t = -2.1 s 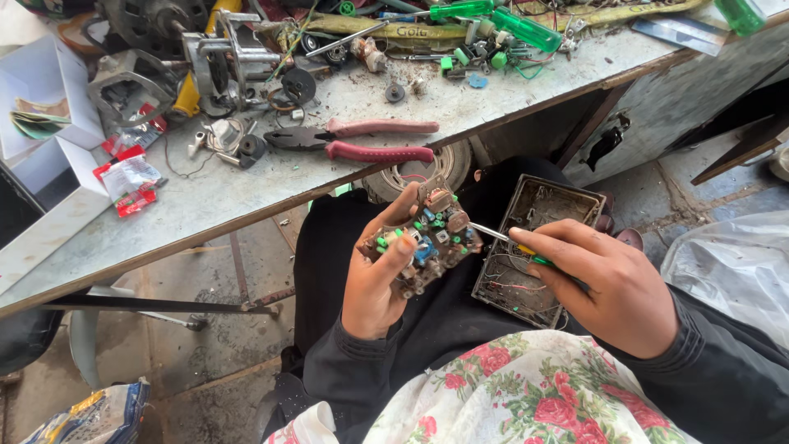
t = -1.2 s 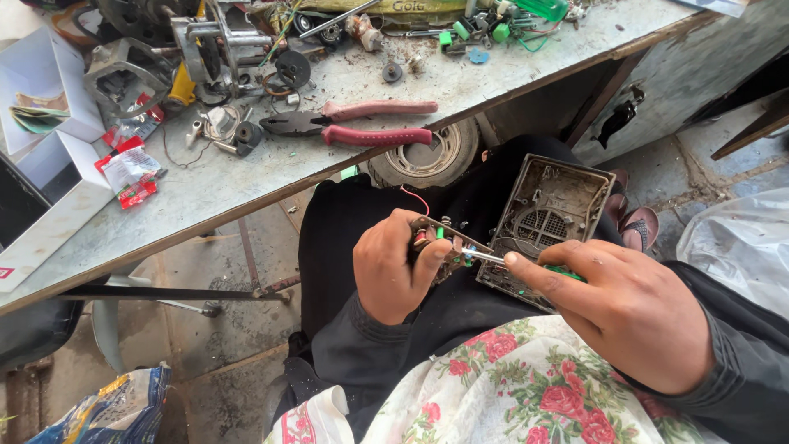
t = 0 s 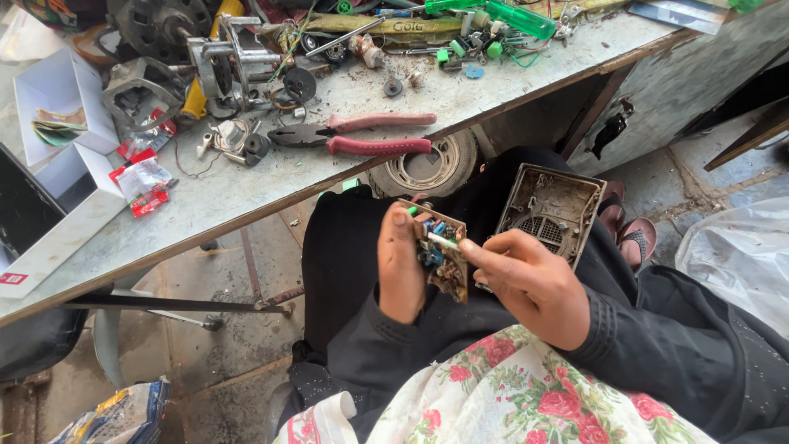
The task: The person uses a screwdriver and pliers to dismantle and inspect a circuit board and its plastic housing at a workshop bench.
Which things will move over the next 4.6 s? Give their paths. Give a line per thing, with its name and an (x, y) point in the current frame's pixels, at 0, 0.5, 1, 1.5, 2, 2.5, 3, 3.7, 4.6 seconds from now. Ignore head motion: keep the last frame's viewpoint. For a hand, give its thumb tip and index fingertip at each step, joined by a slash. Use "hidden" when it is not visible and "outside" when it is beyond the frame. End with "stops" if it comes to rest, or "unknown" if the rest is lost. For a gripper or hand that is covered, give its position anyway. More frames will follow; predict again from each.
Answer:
brown circuit board: (440, 250) (440, 243) (445, 226) (462, 228) (480, 274) (439, 244) (441, 246) (426, 239) (440, 249)
green screwdriver with yellow collar: (466, 249) (497, 237) (509, 241) (529, 264) (521, 220) (507, 265) (494, 281) (454, 277) (470, 279)
left hand: (393, 209)/(420, 230) (413, 219)/(417, 216) (453, 247)/(423, 223) (370, 257)/(414, 219) (424, 207)/(501, 215) (360, 203)/(447, 182) (371, 202)/(447, 181) (380, 205)/(429, 188) (407, 220)/(444, 187)
right hand: (489, 276)/(463, 243) (522, 263)/(495, 229) (501, 264)/(496, 213) (514, 248)/(493, 222) (524, 239)/(510, 228) (526, 294)/(489, 247) (516, 305)/(469, 260) (460, 297)/(434, 257) (513, 307)/(466, 269)

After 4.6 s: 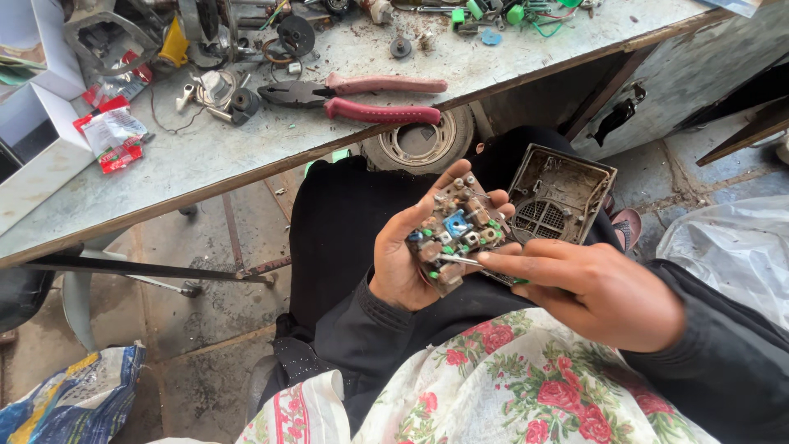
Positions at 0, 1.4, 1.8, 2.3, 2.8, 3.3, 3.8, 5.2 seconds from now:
brown circuit board: (456, 231) (439, 220) (434, 216) (430, 217) (408, 215) (413, 219) (420, 215) (464, 258)
green screwdriver with yellow collar: (486, 265) (463, 252) (459, 248) (474, 262) (457, 265) (449, 278) (446, 270) (521, 195)
left hand: (424, 197)/(465, 164) (408, 194)/(435, 162) (401, 191)/(427, 162) (379, 184)/(419, 157) (366, 230)/(377, 163) (370, 240)/(364, 178) (366, 202)/(383, 174) (481, 238)/(471, 199)
right hand: (529, 297)/(483, 254) (485, 285)/(457, 239) (476, 282)/(455, 242) (493, 286)/(463, 243) (499, 291)/(460, 254) (485, 290)/(459, 261) (478, 294)/(453, 259) (533, 209)/(516, 190)

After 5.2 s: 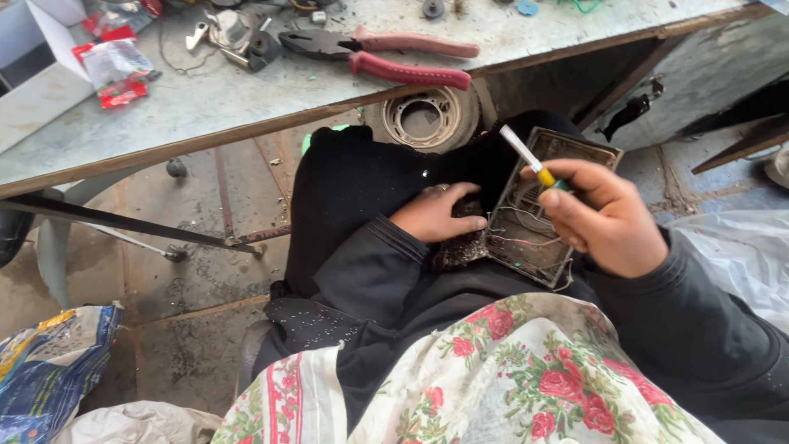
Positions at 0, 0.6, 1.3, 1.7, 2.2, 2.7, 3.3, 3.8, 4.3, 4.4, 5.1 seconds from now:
brown circuit board: (462, 247) (455, 240) (406, 193) (461, 213) (494, 220) (413, 217) stops
green screwdriver with yellow collar: (545, 176) (645, 112) (668, 113) (648, 138) (657, 148) hidden hidden outside stops
plastic housing with speaker grille: (542, 212) (536, 204) (571, 196) (559, 211) (570, 209) (576, 196) (574, 202) (540, 204) (562, 212) (562, 213) (488, 226)
reddish wire: (530, 242) (530, 242) (530, 242) (530, 242) (530, 242) (530, 242) (559, 240) (588, 227) (603, 235) (604, 235) (526, 212)
left hand: (485, 225)/(478, 185) (450, 224)/(453, 205) (383, 137)/(402, 137) (453, 169)/(460, 175) (498, 205)/(505, 173) (533, 220)/(539, 215) (511, 177)/(530, 193) (482, 174)/(568, 206) (544, 203)/(588, 218) (543, 207)/(588, 219) (497, 239)/(514, 216)
right hand: (548, 196)/(532, 175) (607, 148)/(653, 123) (650, 132)/(656, 127) (637, 152)/(643, 145) (649, 178)/(645, 147) outside (614, 226)/(589, 224) (701, 193)/(679, 207) (714, 149)/(695, 153) (714, 145)/(697, 148) (599, 128)/(576, 129)

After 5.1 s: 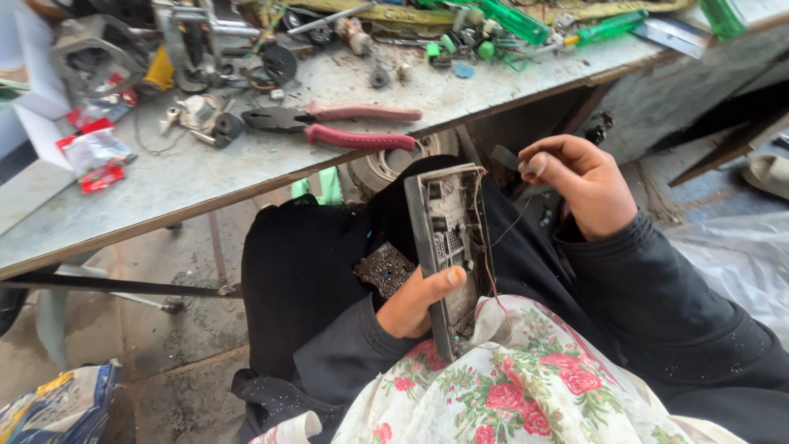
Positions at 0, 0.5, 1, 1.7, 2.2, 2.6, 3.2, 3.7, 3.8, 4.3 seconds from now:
plastic housing with speaker grille: (451, 257) (431, 257) (439, 259) (427, 256) (440, 254) (445, 255) (435, 252) (432, 251) (433, 251) (426, 248)
reddish wire: (486, 241) (467, 222) (481, 226) (487, 208) (516, 208) (492, 209) (551, 197) (545, 161) (538, 167) (551, 196)
left hand: (456, 271)/(477, 244) (421, 264)/(458, 259) (395, 244)/(461, 237) (386, 243)/(442, 243) (391, 244)/(443, 248) (388, 237)/(450, 246) (397, 233)/(467, 231) (396, 233)/(457, 236) (399, 232)/(456, 237) (400, 233)/(444, 240)
right hand: (541, 159)/(523, 160) (479, 201)/(476, 191) (499, 186)/(478, 190) (529, 179)/(516, 157) (443, 328)/(420, 287) (466, 356)/(493, 341) (655, 122)/(641, 147) (543, 211)/(548, 170) (512, 246)/(506, 199) (477, 268)/(472, 236)

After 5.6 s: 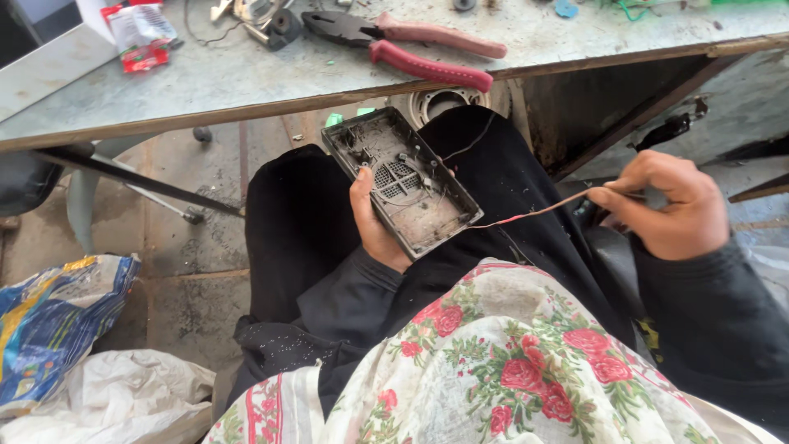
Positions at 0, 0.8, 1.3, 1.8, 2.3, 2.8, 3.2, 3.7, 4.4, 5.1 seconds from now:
plastic housing with speaker grille: (401, 183) (381, 179) (330, 172) (295, 173) (323, 190) (396, 205) (416, 209) (427, 219) (408, 317) (502, 248)
reddish wire: (573, 197) (520, 240) (601, 200) (612, 231) (472, 248) (511, 201) (553, 149) (502, 153) (428, 159) hidden
left hand: (359, 169)/(423, 158) (351, 174)/(390, 158) (302, 173)/(334, 143) (267, 178)/(291, 136) (298, 210)/(337, 156) (386, 231)/(425, 177) (407, 234)/(444, 175) (454, 241)/(431, 170) (483, 317)/(378, 221) (528, 356)/(503, 203)
right hand: (596, 196)/(616, 200) (504, 248)/(500, 236) (499, 238)/(500, 227) (488, 234)/(491, 224) (509, 254)/(493, 229) (517, 218)/(492, 220) (506, 216)/(498, 245) (584, 235)/(566, 253) (583, 241)/(562, 270) (565, 326)/(557, 349)

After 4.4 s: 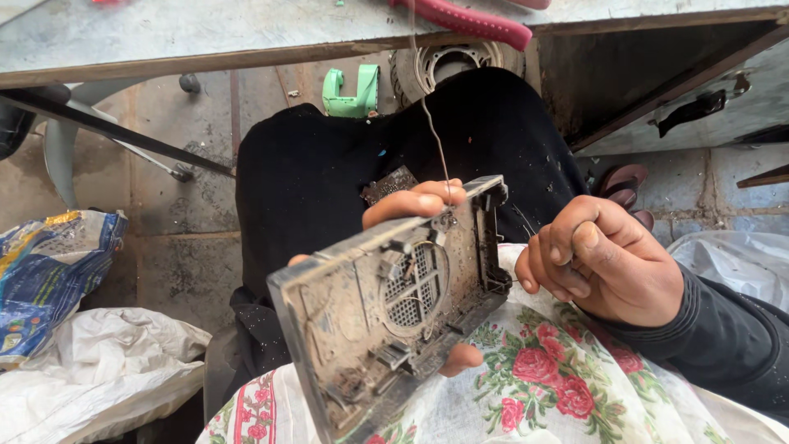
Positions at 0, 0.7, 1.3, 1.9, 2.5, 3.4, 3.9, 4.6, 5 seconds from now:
plastic housing with speaker grille: (397, 302) (507, 229) (485, 197) (470, 216) (462, 217) (497, 249) (551, 285) (506, 298) (502, 299)
thin grey-green wire: hidden hidden (661, 183) (635, 183) (579, 135) (645, 85) (697, 73) (627, 161) (660, 182)
left hand: (481, 305)/(370, 192) (523, 345)/(512, 180) (510, 278)/(508, 162) (465, 250)/(504, 195) (445, 227)/(504, 195) (425, 156)/(516, 123) (514, 234)/(578, 194) (474, 254)/(530, 209) (473, 282)/(526, 241)
right hand: (598, 228)/(570, 258) (564, 314)/(553, 337) outside outside (588, 172)/(590, 143) (602, 91)/(566, 111) (703, 77)/(677, 152) (617, 184)/(605, 237) (670, 214)/(635, 265)

